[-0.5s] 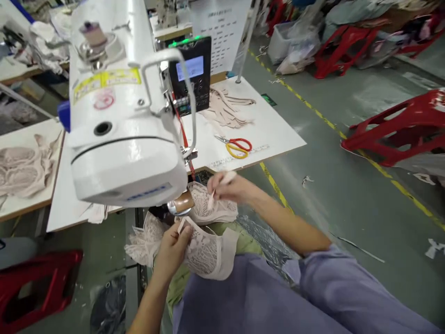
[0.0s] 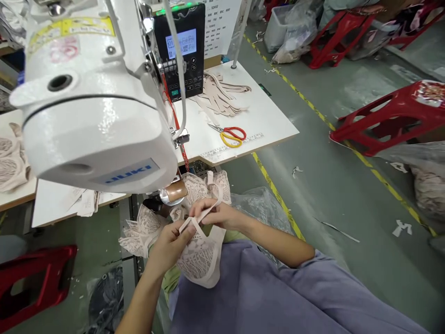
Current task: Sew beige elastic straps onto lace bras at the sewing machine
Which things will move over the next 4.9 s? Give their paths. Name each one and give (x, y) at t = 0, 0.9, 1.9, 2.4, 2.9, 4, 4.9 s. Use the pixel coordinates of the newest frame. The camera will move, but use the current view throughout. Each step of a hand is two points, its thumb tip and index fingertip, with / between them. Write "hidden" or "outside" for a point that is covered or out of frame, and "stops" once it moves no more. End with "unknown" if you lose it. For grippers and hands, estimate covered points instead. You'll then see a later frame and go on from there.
beige lace bra: (197, 249) (198, 236) (191, 217) (191, 212) (194, 208) (192, 203) (191, 199)
left hand: (194, 225)/(191, 239) (197, 225)/(197, 231) (177, 208)/(181, 196) (174, 201)/(178, 188) (175, 200)/(176, 188) (170, 207)/(171, 195) (176, 206)/(168, 192)
right hand: (204, 223)/(198, 221) (196, 216)/(192, 219) (174, 169)/(174, 167) (176, 168)/(177, 169) unknown

